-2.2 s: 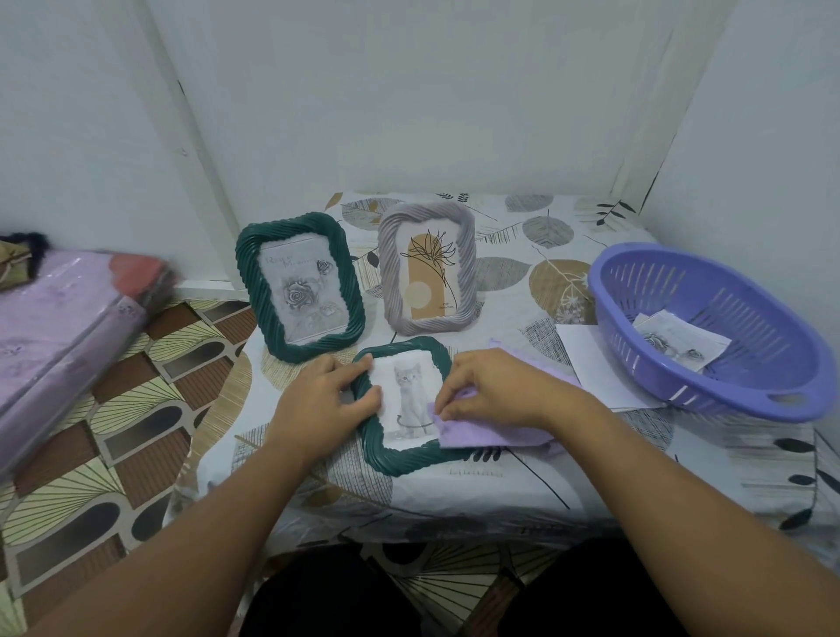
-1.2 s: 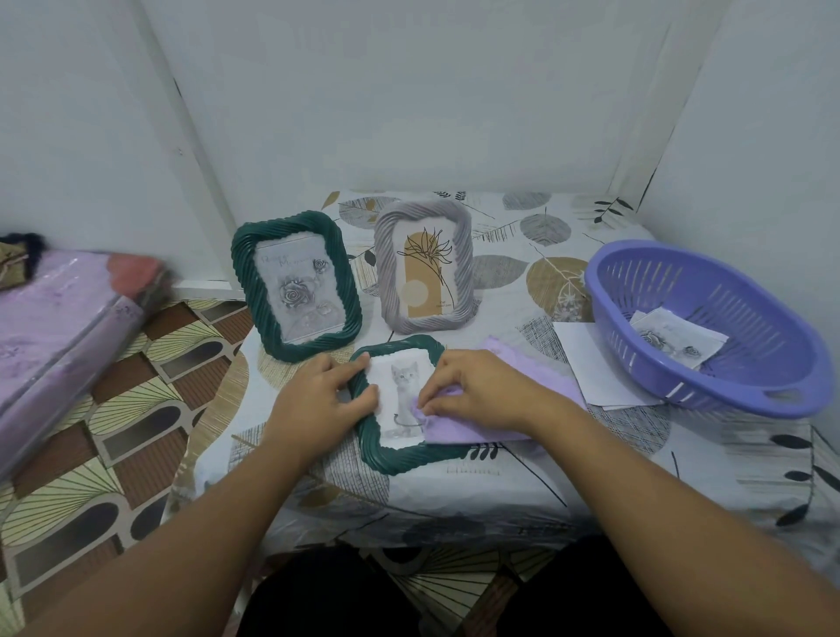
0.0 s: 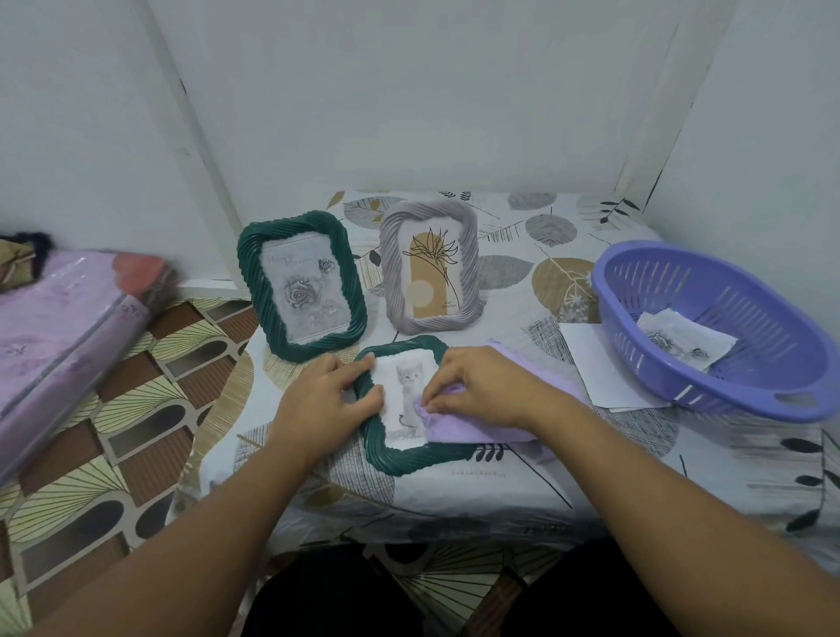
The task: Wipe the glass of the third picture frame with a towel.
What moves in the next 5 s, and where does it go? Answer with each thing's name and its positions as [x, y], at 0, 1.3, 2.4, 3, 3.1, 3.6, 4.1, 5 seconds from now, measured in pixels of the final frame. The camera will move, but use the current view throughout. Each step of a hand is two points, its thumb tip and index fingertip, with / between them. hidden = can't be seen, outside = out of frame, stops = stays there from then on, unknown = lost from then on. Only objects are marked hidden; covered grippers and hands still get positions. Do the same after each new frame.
lilac towel: [493, 428] [485, 431] [477, 429] [511, 365] [509, 366] [549, 398] [518, 407] [561, 384]
left hand: [379, 384]/[369, 349] [381, 386]/[371, 351] [381, 385]/[371, 351] [381, 385]/[371, 350] [381, 385]/[372, 351] [380, 383]/[371, 349] [380, 383]/[371, 350] [372, 380]/[352, 408]
right hand: [426, 407]/[419, 404] [415, 411]/[409, 406] [406, 405]/[401, 400] [397, 366]/[394, 365] [393, 361]/[389, 359] [441, 389]/[435, 391] [502, 354]/[498, 359] [442, 356]/[458, 361]

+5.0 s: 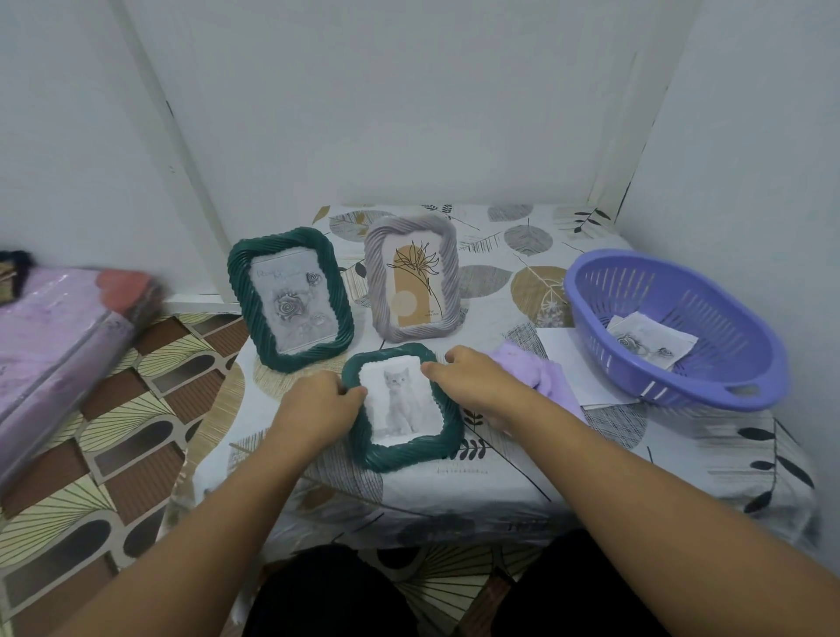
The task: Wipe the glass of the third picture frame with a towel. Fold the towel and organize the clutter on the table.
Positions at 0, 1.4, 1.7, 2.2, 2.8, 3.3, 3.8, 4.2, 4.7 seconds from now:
green picture frame with cat drawing: [400, 406] [539, 240] [535, 247] [535, 260] [540, 260] [527, 263] stops
lilac towel: [538, 378] [538, 378] [538, 378] [538, 378] [538, 378] [538, 378] [508, 398] [480, 385] [437, 376]
left hand: [360, 387]/[341, 414] [501, 181]/[524, 212] [511, 186]/[525, 224] [514, 198]/[520, 242] [507, 210]/[510, 198] [481, 291]/[481, 296] [461, 387]/[452, 388] [437, 317]/[433, 330] [431, 299]/[431, 302]
right hand: [426, 362]/[441, 367] [561, 210]/[556, 211] [557, 222]/[562, 247] [555, 243]/[562, 253] [550, 246]/[559, 252] [508, 317]/[516, 307] [507, 370]/[508, 367] [464, 364]/[468, 316] [431, 321]/[446, 315]

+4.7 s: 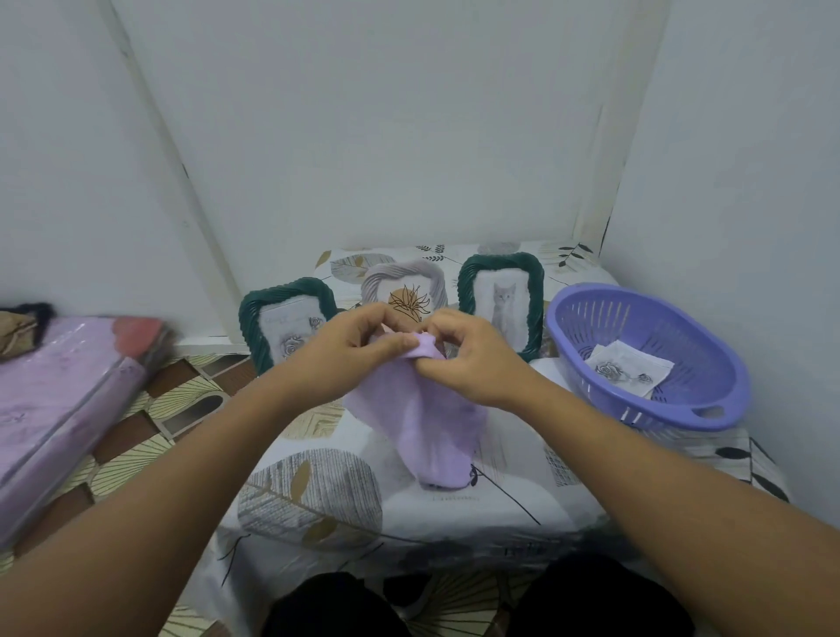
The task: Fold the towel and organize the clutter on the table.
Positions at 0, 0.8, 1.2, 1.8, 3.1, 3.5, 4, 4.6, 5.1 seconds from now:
lilac towel: [420, 410] [389, 374] [393, 395] [406, 467] [408, 443] [410, 441] [414, 439] [406, 423] [417, 423]
left hand: [417, 341]/[417, 344] [302, 322]/[321, 331] [303, 391]/[325, 398] [328, 446]/[318, 464] [329, 419]/[331, 421] [329, 410]/[331, 414] [361, 405]/[361, 384] [483, 444]/[475, 447] [501, 478]/[484, 458]
right hand: [419, 360]/[433, 353] [469, 317]/[464, 314] [482, 389]/[483, 383] [476, 438]/[479, 440] [457, 397]/[459, 396] [470, 390]/[460, 384] [464, 403]/[473, 387] [487, 387]/[497, 391] [506, 407]/[508, 399]

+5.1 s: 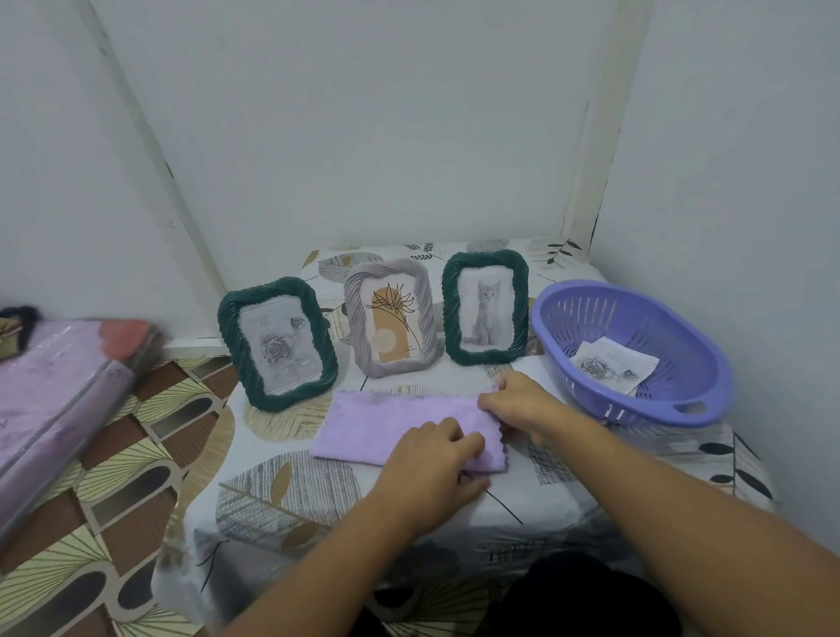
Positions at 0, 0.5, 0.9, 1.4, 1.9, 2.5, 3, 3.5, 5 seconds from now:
lilac towel: [400, 423] [395, 425] [387, 433] [393, 431] [388, 418] [380, 428] [376, 429] [370, 432] [282, 450]
left hand: [484, 478]/[467, 458] [420, 458]/[420, 475] [375, 453]/[364, 458] [368, 435]/[363, 444] [424, 476]/[405, 473] [344, 404]/[342, 414] [354, 418]/[342, 406] [347, 424]/[336, 429] [477, 384]/[471, 400]
right hand: [490, 406]/[492, 398] [467, 410]/[471, 399] [417, 401]/[418, 387] [440, 417]/[438, 410] [429, 440]/[420, 434] [408, 405]/[418, 406] [396, 402]/[410, 399] [386, 406]/[402, 406] [546, 344]/[567, 319]

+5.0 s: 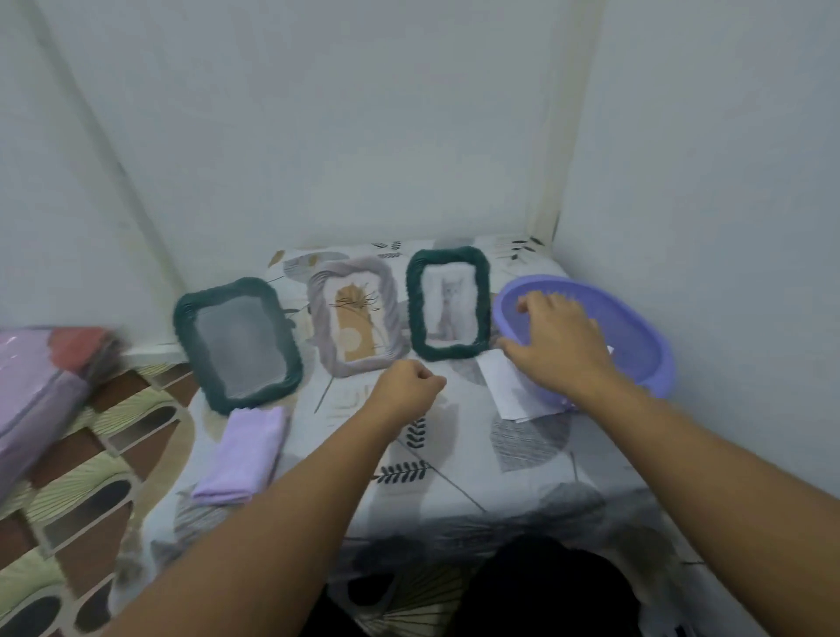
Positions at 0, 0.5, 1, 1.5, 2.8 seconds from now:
blank white paper sheets: [514, 390] [518, 390] [523, 390] [494, 343] [543, 358]
left hand: [440, 378]/[434, 394] [512, 383]/[505, 379] [526, 387]/[522, 381] [486, 342]/[486, 343] [518, 339]/[513, 347]
right hand: [504, 337]/[525, 312] [531, 358]/[570, 398] [532, 358]/[567, 396] [534, 347]/[567, 384] [583, 326]/[583, 320]

